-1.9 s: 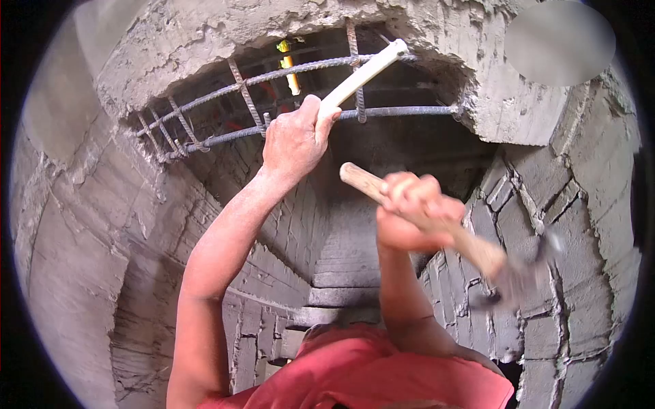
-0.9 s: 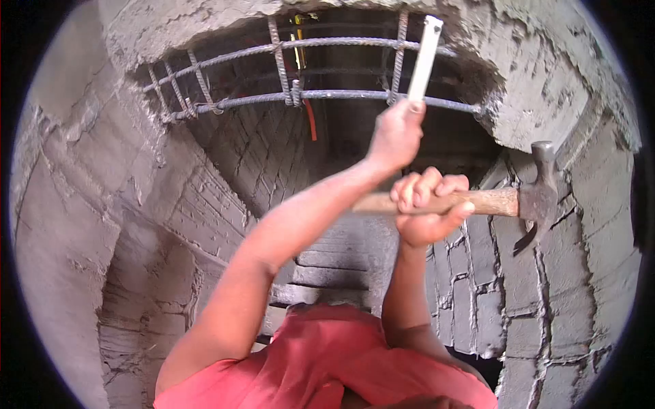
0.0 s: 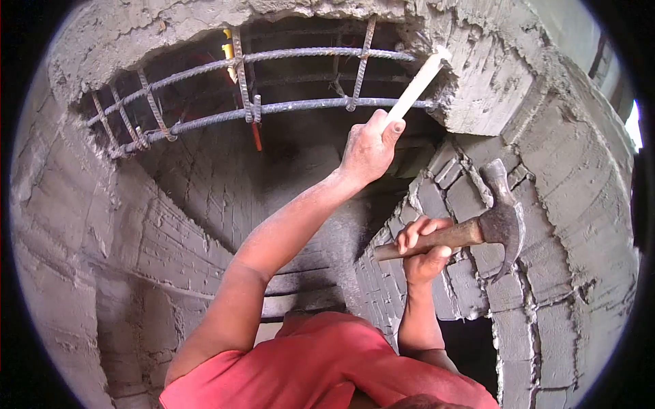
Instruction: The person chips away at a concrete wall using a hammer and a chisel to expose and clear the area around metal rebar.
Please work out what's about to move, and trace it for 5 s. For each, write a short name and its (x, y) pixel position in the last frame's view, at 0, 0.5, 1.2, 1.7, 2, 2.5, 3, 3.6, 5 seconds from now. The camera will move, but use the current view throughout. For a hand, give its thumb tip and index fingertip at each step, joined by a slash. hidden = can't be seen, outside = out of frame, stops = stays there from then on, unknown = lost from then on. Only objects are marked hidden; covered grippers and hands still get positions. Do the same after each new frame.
claw hammer with wooden handle: (463, 234) (507, 302) (477, 144) (418, 119) (415, 305) (436, 196) (556, 278) (552, 173) (466, 142)
chisel with white pipe handle: (414, 89) (413, 79) (394, 70) (391, 95) (397, 66) (401, 65) (417, 75) (443, 74) (418, 82)
left hand: (402, 119)/(388, 127) (400, 113)/(388, 126) (377, 99)/(376, 122) (378, 102)/(383, 118) (372, 91)/(378, 115) (376, 94)/(377, 113) (401, 102)/(391, 114) (437, 109)/(420, 118) (414, 101)/(393, 115)
right hand: (449, 252)/(427, 227) (482, 312)/(459, 256) (438, 153)/(442, 149) (412, 124)/(419, 138) (365, 326)/(389, 223) (401, 198)/(405, 175) (555, 311)/(542, 235) (547, 175)/(527, 153) (464, 159)/(445, 162)

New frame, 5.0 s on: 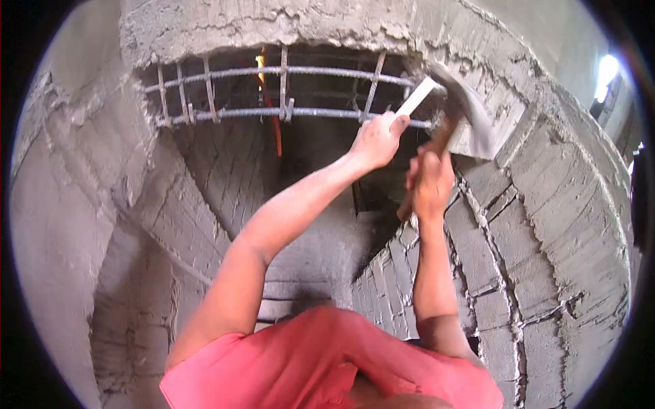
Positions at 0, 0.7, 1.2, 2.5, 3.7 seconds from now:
claw hammer with wooden handle: (440, 141) (496, 209) (489, 190) (550, 249) (425, 142)
chisel with white pipe handle: (412, 101) (415, 93) (420, 90) (414, 89) (411, 91)
right hand: (436, 151)/(425, 157) (483, 202)/(470, 165) (480, 177)/(466, 152) (563, 288)/(558, 224) (439, 154)/(434, 152)

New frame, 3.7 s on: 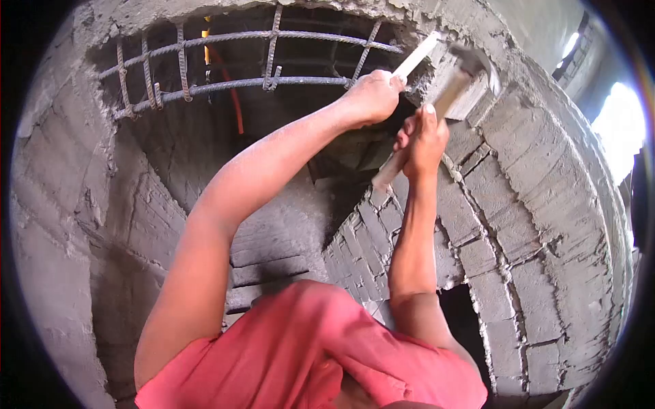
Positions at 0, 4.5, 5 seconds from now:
claw hammer with wooden handle: (436, 109) (574, 227) (554, 184)
right hand: (452, 121)/(443, 118) (580, 188)/(572, 181) (558, 165)/(550, 161)

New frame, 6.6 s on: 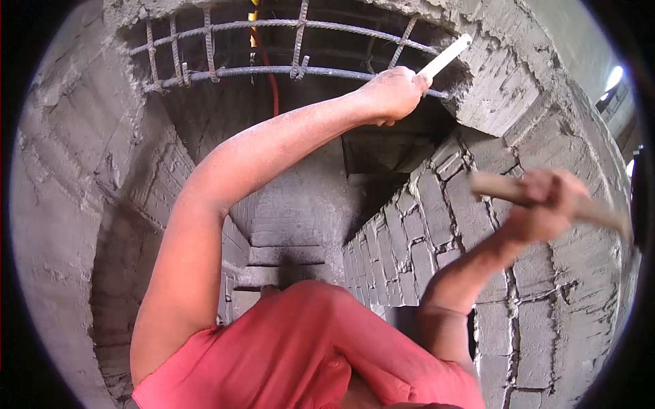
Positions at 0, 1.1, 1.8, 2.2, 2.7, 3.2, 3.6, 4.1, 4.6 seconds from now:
claw hammer with wooden handle: (563, 203) (492, 238) (515, 160) (515, 150) (517, 142) (497, 199) (475, 231) (548, 216) (514, 130)
chisel with white pipe handle: (442, 60) (452, 71) (446, 68) (442, 68) (430, 64) (426, 54) (441, 75) (446, 72) (435, 62)
left hand: (426, 80)/(410, 101) (453, 101)/(441, 108) (443, 100)/(429, 112) (440, 99)/(430, 110) (422, 90)/(411, 106) (416, 79)/(393, 83) (437, 103)/(420, 109) (439, 95)/(426, 108) (425, 80)/(413, 101)
right hand: (555, 173)/(560, 173) (476, 242)/(477, 239) (526, 144)/(522, 148) (525, 133)/(519, 139) (513, 122)/(509, 124) (501, 187)/(499, 187) (472, 223)/(472, 223) (536, 226)/(532, 193) (508, 131)/(492, 123)

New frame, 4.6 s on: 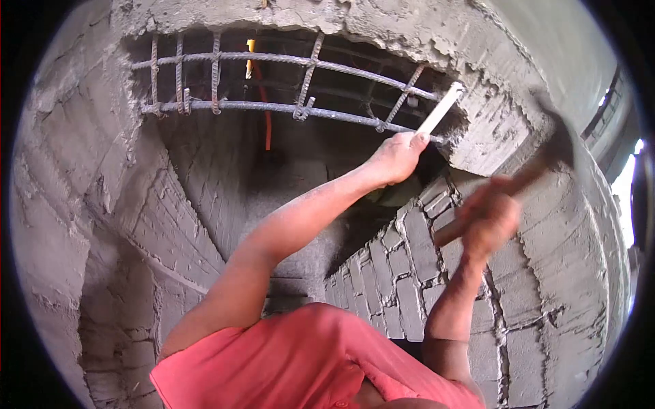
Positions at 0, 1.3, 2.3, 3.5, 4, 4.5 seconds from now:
claw hammer with wooden handle: (512, 186) (462, 167) (556, 249) (454, 167) (511, 282) (449, 280)
chisel with white pipe handle: (438, 112) (439, 116) (439, 119) (424, 117) (410, 117) (404, 204)
left hand: (428, 131)/(413, 150) (427, 132)/(412, 150) (427, 140)/(411, 159) (412, 142)/(403, 147) (397, 151)/(393, 165) (378, 222)/(372, 223)
right hand: (506, 188)/(491, 178) (471, 174)/(454, 181) (529, 216)/(522, 206) (441, 175)/(443, 179) (526, 288)/(513, 278) (429, 263)/(433, 250)

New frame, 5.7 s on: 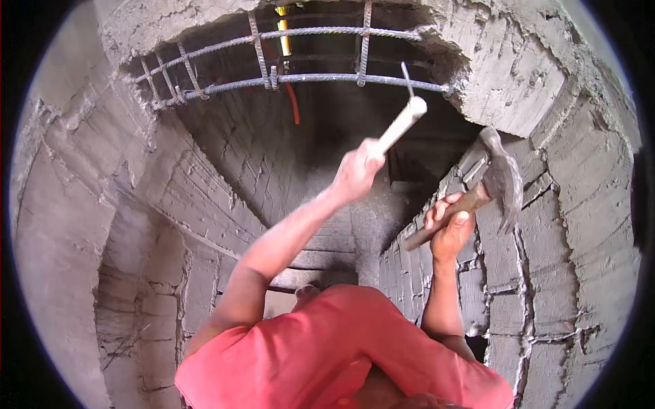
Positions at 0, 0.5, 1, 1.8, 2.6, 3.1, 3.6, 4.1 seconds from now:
claw hammer with wooden handle: (467, 204) (470, 163) (419, 88) (436, 85) (436, 145) (441, 141) (452, 90) (466, 107)
chisel with white pipe handle: (399, 127) (410, 67) (409, 70) (407, 66) (412, 56) (412, 56) (408, 55) (376, 49)
left hand: (381, 157)/(378, 151) (402, 93)/(402, 102) (410, 96)/(424, 108) (403, 86)/(416, 108) (411, 84)/(425, 102) (414, 82)/(426, 97) (407, 88)/(415, 102) (371, 76)/(372, 89)
right hand: (465, 215)/(448, 193) (458, 179)/(448, 155) (408, 99)/(417, 105) (426, 97)/(438, 112) (400, 86)/(419, 101) (407, 91)/(409, 112) (414, 82)/(420, 92) (428, 122)/(447, 122)

